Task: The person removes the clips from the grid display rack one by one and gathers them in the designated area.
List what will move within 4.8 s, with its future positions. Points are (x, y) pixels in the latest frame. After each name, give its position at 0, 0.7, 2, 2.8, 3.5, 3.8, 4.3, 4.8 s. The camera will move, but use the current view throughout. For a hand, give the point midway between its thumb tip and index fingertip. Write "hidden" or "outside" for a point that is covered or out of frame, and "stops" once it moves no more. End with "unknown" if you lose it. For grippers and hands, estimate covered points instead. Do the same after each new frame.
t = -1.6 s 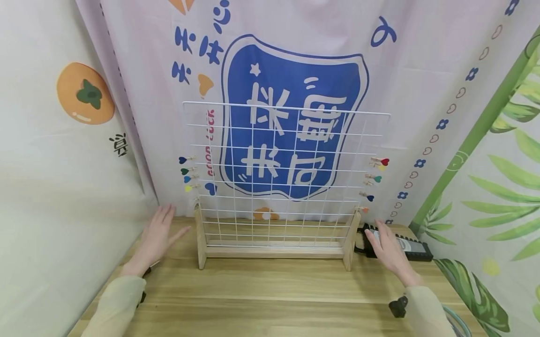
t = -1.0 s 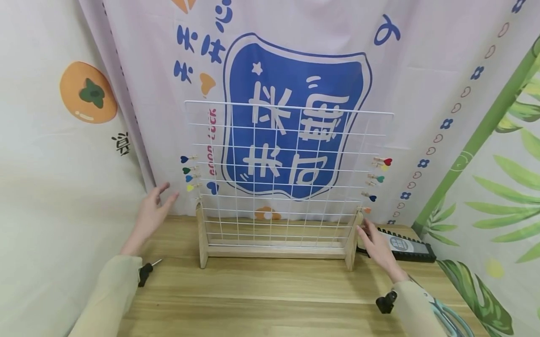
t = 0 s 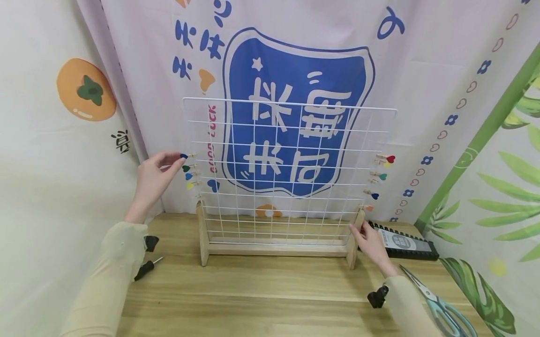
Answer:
navy heart wooden clip: (187, 156) (187, 156) (184, 159) (180, 159) (200, 190) (229, 229) (238, 256) (251, 270)
left hand: (176, 157) (176, 157) (173, 159) (168, 160) (188, 194) (217, 229) (228, 256) (241, 268)

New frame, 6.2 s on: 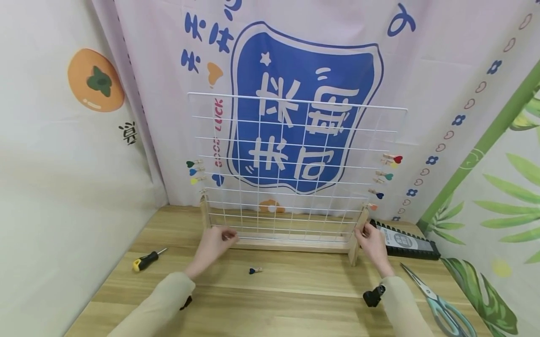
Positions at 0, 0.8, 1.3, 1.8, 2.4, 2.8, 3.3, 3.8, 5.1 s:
green heart wooden clip: (194, 163) (194, 163) (194, 164) (195, 163) (187, 159) (185, 168) (214, 213) (232, 245) (243, 271)
left hand: (231, 237) (180, 167) (182, 162) (183, 163) (175, 160) (175, 169) (201, 215) (222, 245) (232, 270)

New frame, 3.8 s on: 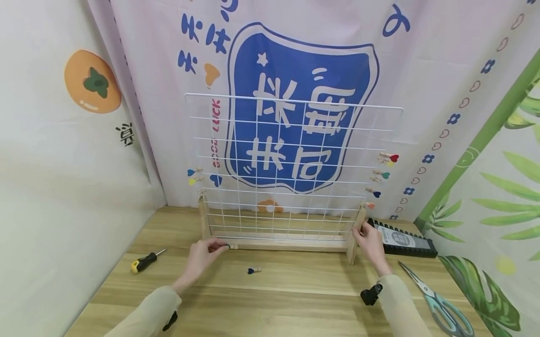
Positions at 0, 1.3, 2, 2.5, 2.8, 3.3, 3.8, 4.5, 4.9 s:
green heart wooden clip: (230, 245) (241, 271) stops
left hand: (220, 245) (230, 270) (226, 264) (208, 231) (196, 209) (181, 187) (183, 174) (182, 172) (177, 173)

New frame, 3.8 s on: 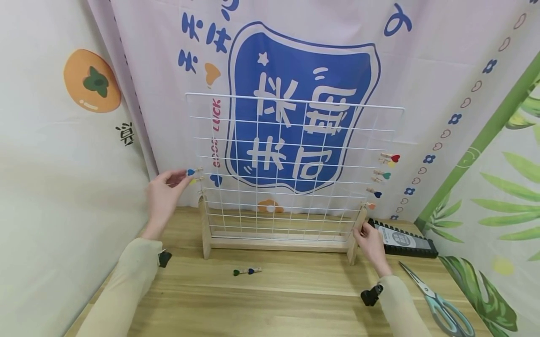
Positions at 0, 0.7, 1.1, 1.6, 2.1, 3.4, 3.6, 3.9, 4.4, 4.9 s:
light blue heart wooden clip: (194, 171) (194, 171) (190, 172) (200, 187) (228, 227) (255, 281) stops
left hand: (183, 174) (182, 172) (177, 173) (188, 191) (216, 228) (245, 281) (244, 282) (243, 281) (227, 244) (191, 202)

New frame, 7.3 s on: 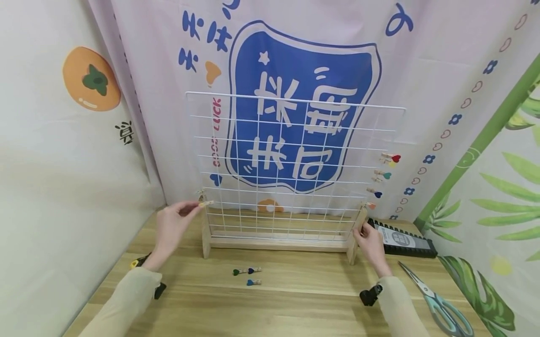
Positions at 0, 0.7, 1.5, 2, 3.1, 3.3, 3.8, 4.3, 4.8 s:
yellow heart wooden clip: (206, 203) (229, 257) (236, 280) stops
white heart wooden clip: (198, 194) (198, 194) (198, 194) (198, 194) (198, 194) (198, 194) (198, 193) (196, 193) (193, 205)
left hand: (194, 206) (219, 257) (226, 279) (226, 281) (186, 204) (187, 197) (188, 194) (185, 194) (181, 207)

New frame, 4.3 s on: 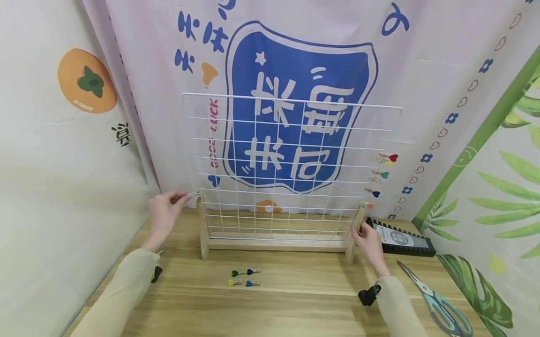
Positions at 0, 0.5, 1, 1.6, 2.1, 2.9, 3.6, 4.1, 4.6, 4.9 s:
white heart wooden clip: (193, 194) (191, 206) (214, 234) (243, 277) (251, 292) stops
left hand: (182, 196) (179, 209) (202, 235) (233, 277) (241, 291) (242, 296) (220, 254) (194, 220) (198, 211) (199, 211)

